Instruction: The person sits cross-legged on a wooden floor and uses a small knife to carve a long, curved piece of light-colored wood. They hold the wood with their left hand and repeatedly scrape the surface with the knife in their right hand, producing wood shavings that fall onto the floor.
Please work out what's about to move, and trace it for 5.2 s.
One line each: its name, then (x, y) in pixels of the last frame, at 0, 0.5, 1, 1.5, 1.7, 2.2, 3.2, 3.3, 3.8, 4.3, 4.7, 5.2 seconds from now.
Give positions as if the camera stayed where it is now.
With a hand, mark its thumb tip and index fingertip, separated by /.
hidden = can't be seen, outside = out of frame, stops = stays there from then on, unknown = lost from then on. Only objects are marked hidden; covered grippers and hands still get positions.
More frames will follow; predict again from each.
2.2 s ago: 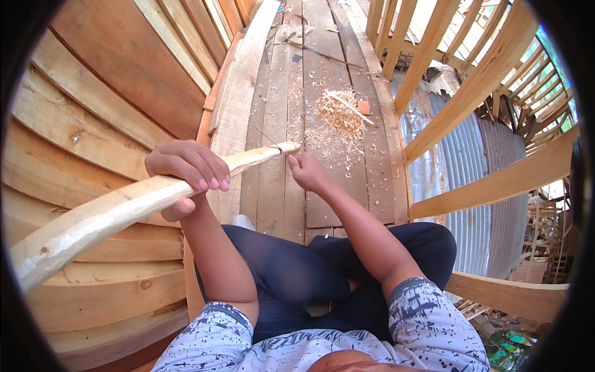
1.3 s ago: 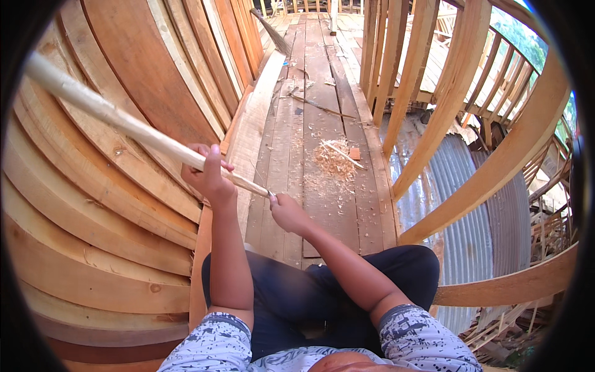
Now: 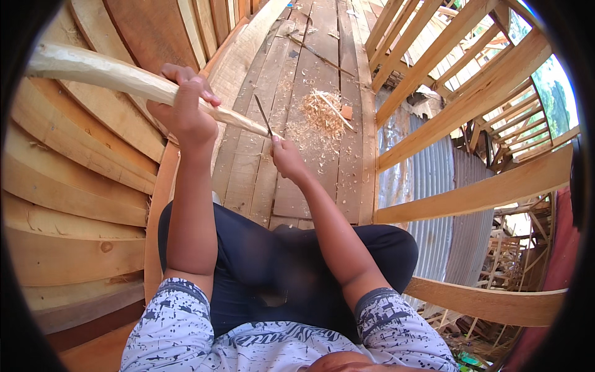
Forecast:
long curved light-colored wood piece: (169, 93) (181, 106) (191, 107) (191, 108) (188, 110) (191, 107) (184, 110) (189, 107) (181, 109) (179, 112) (187, 107) (189, 107)
small carving knife: (270, 131) (248, 131) (268, 135) (255, 132) (230, 130) (258, 132) (249, 132) (274, 136) (251, 131) (253, 134) (261, 133) (250, 127)
left hand: (195, 77)/(183, 87) (173, 82)/(166, 90) (174, 86)/(168, 91) (170, 85)/(161, 90) (162, 88)/(155, 96) (166, 81)/(159, 90) (163, 86)/(157, 96) (169, 83)/(163, 92) (166, 83)/(157, 91) (160, 87)/(155, 96) (166, 84)/(166, 94) (167, 80)/(166, 92)
right hand: (273, 135)/(272, 153) (255, 135)/(257, 151) (269, 141)/(266, 151) (259, 136)/(258, 151) (244, 140)/(246, 157) (259, 135)/(260, 153) (258, 139)/(259, 154) (273, 142)/(273, 156) (259, 141)/(259, 152) (261, 138)/(259, 152) (264, 137)/(261, 149) (254, 130)/(251, 143)

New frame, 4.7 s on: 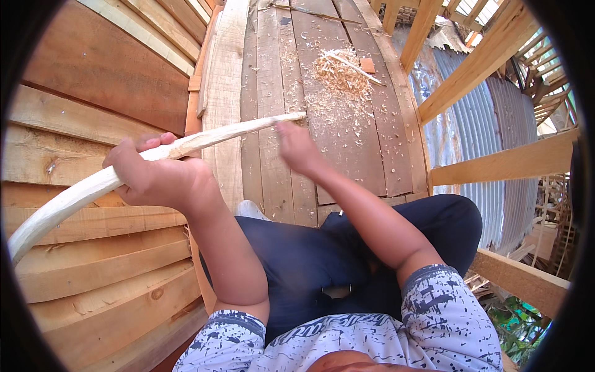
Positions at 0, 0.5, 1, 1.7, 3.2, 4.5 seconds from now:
small carving knife: (276, 124) (260, 124) (273, 126) (281, 128) (275, 130) (286, 124)
right hand: (281, 127)/(283, 140) (266, 127)/(269, 139) (278, 129)/(286, 146) (286, 133)/(289, 146) (278, 138)/(283, 148) (282, 130)/(281, 142)

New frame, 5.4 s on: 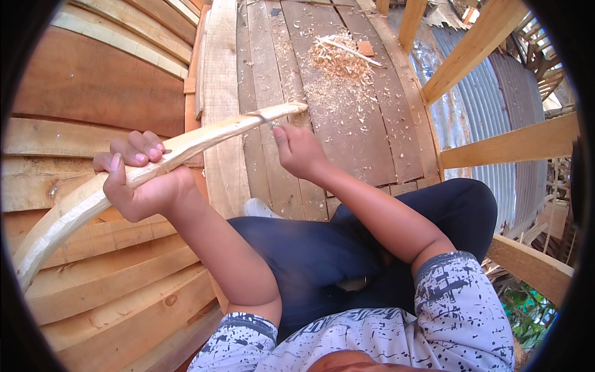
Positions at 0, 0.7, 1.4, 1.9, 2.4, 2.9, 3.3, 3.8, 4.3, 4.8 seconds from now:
small carving knife: (269, 121) (273, 124) (285, 113) (286, 110) (288, 110) (287, 110) (262, 119) (266, 118) (279, 114) (294, 110)
left hand: (116, 161)/(120, 169) (115, 162)/(118, 169) (118, 156)/(121, 162) (117, 153)/(122, 163) (116, 151)/(121, 162) (117, 152)/(122, 167) (117, 159)/(129, 177) (115, 159)/(128, 173) stops
right hand: (284, 126)/(287, 140) (275, 129)/(279, 143) (288, 121)/(290, 135) (282, 123)/(283, 132) (284, 122)/(283, 132) (286, 122)/(287, 132) (279, 124)/(282, 140) (278, 122)/(283, 137) (280, 122)/(284, 136) (296, 125)/(300, 137)

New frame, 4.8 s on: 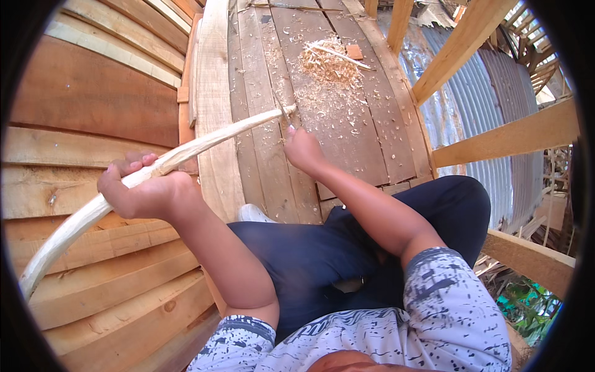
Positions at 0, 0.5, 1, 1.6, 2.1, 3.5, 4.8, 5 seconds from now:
long curved light-colored wood piece: (154, 168) (155, 168) (159, 172) (162, 182) (165, 190) (163, 186) (173, 209) (166, 209)
small carving knife: (285, 115) (278, 113) (238, 134) (246, 129) (275, 119) (273, 118) (284, 123) (278, 125)
left hand: (113, 167)/(126, 180) (113, 166)/(120, 172) (119, 179)/(122, 180) (148, 213)/(135, 201) (165, 231)/(147, 219) (159, 249)/(140, 223) (167, 275)/(165, 263) (147, 272)/(163, 264)
right hand: (288, 130)/(293, 142) (283, 116)/(291, 136) (250, 137)/(260, 149) (256, 131)/(270, 146) (280, 123)/(292, 136) (281, 122)/(293, 137) (288, 128)/(301, 136) (285, 127)/(303, 137)

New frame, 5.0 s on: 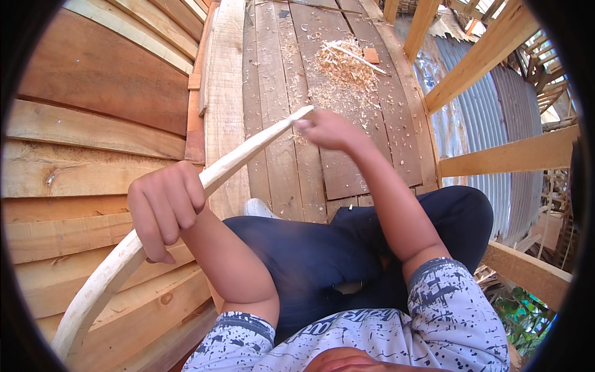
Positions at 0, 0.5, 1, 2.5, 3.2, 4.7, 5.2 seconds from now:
long curved light-colored wood piece: (178, 197) (183, 199) (185, 204) (185, 201) (161, 156) (158, 136) (158, 136)
small carving knife: (292, 122) (277, 131) (276, 130) (302, 117) (296, 114) (273, 116) (276, 116)
left hand: (154, 264)/(170, 255) (150, 268)/(173, 257) (154, 270)/(174, 256) (187, 259)/(169, 245) (125, 181)/(124, 173) unknown
right hand: (299, 124)/(315, 135) (288, 135)/(302, 143) (284, 135)/(293, 142) (301, 121)/(314, 130) (303, 119)/(318, 130) (280, 126)/(290, 137) (282, 127)/(291, 138)

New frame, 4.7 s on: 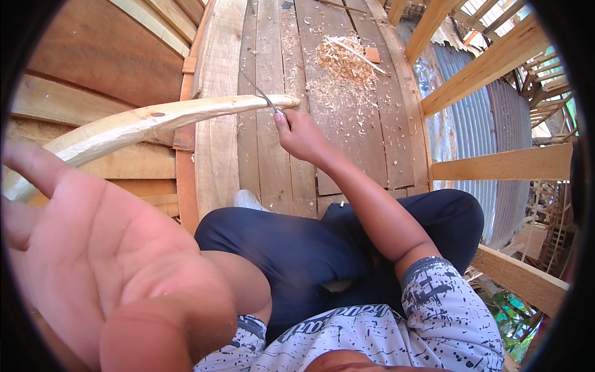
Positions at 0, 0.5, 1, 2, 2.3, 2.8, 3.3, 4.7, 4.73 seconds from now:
long curved light-colored wood piece: (149, 119) (149, 119) (149, 119) (173, 121) (174, 120) (155, 115) (158, 113) (158, 119) (157, 121)
small carving knife: (271, 104) (274, 105) (276, 106) (285, 100) (267, 96) (278, 101) (276, 101) (287, 100) (286, 101)
right hand: (277, 116)/(286, 128) (280, 116)/(287, 129) (281, 116)/(288, 129) (292, 105)/(295, 125) (274, 104)/(281, 128) (285, 102)/(288, 126) (282, 104)/(287, 125) (291, 108)/(297, 128) (289, 107)/(296, 128)

